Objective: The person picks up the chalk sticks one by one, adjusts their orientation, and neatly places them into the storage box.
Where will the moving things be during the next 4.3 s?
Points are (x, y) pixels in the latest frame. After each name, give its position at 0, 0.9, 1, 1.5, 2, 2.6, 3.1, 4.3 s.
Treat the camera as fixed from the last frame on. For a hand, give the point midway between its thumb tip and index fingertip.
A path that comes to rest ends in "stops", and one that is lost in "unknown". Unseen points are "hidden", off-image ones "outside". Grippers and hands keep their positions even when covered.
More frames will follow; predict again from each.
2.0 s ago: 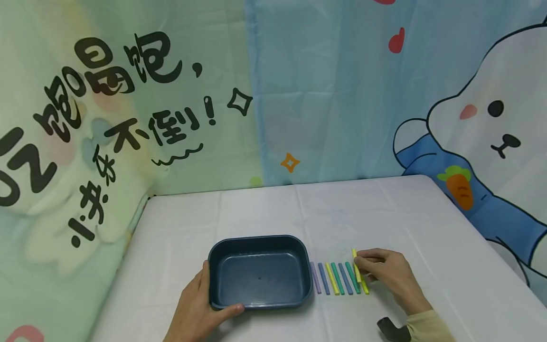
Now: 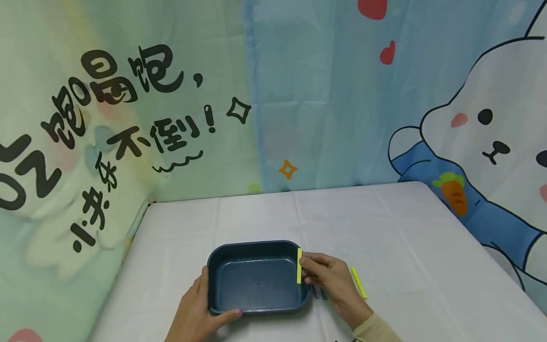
yellow chalk stick: (299, 266) (268, 268) (265, 269) (243, 271) (235, 264) (230, 269) (233, 282) (231, 279)
right hand: (316, 250) (287, 252) (284, 253) (265, 256) (255, 251) (250, 258) (254, 271) (249, 275)

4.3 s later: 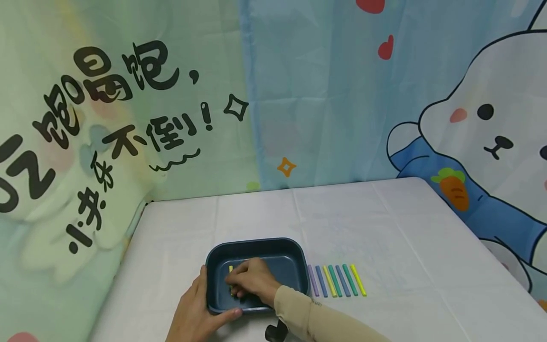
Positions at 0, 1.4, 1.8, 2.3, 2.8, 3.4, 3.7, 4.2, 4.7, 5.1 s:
right hand: (248, 273) (267, 254) (279, 248) (294, 243) (314, 237) (338, 237) (349, 238) (365, 249) (370, 260) (369, 264)

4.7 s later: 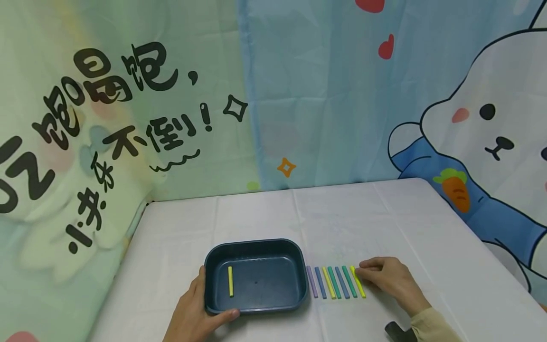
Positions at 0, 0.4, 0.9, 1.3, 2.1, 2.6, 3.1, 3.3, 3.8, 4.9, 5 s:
yellow chalk stick: (358, 281) (358, 281) (357, 281) (357, 279) (350, 270) (337, 265) (323, 268) (318, 268) (310, 266) (284, 253) (282, 252)
right hand: (370, 261) (369, 266) (366, 267) (366, 265) (362, 254) (351, 250) (337, 253) (332, 254) (325, 251) (302, 238) (300, 237)

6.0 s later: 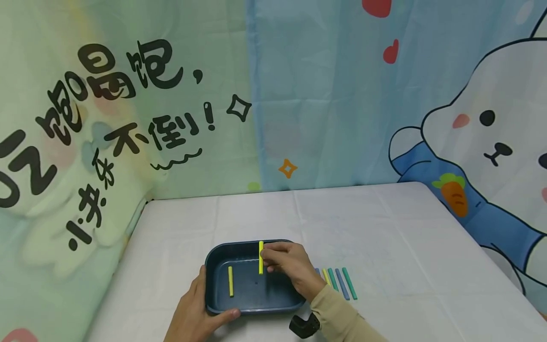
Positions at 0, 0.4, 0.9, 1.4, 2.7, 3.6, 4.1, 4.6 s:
yellow chalk stick: (261, 257) (250, 257) (240, 262) (235, 269) (236, 279) stops
right hand: (280, 243) (270, 244) (260, 249) (256, 257) (258, 267) (263, 258) (272, 254) (286, 248)

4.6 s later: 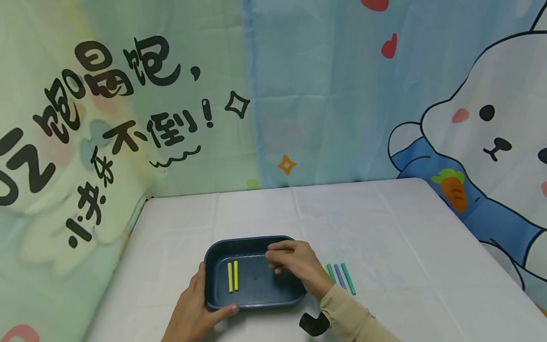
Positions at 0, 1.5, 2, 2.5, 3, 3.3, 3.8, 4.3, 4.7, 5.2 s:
green chalk stick: (349, 278) (349, 278) (349, 278) (349, 278) (349, 279) (348, 279) (347, 276) (343, 265) (337, 258) (321, 256)
right hand: (285, 244) (331, 239) (349, 247) (359, 254) (361, 261) (358, 263) (357, 261) (355, 251) (350, 243) (335, 239)

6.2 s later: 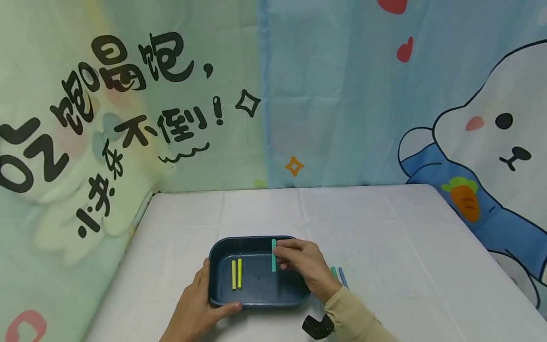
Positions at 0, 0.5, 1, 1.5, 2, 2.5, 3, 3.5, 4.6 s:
green chalk stick: (273, 256) (266, 256) (255, 259) (248, 265) (246, 268) (244, 270) stops
right hand: (293, 240) (285, 243) (276, 246) (269, 252) (266, 255) (265, 257) (264, 258) (263, 258) (279, 255)

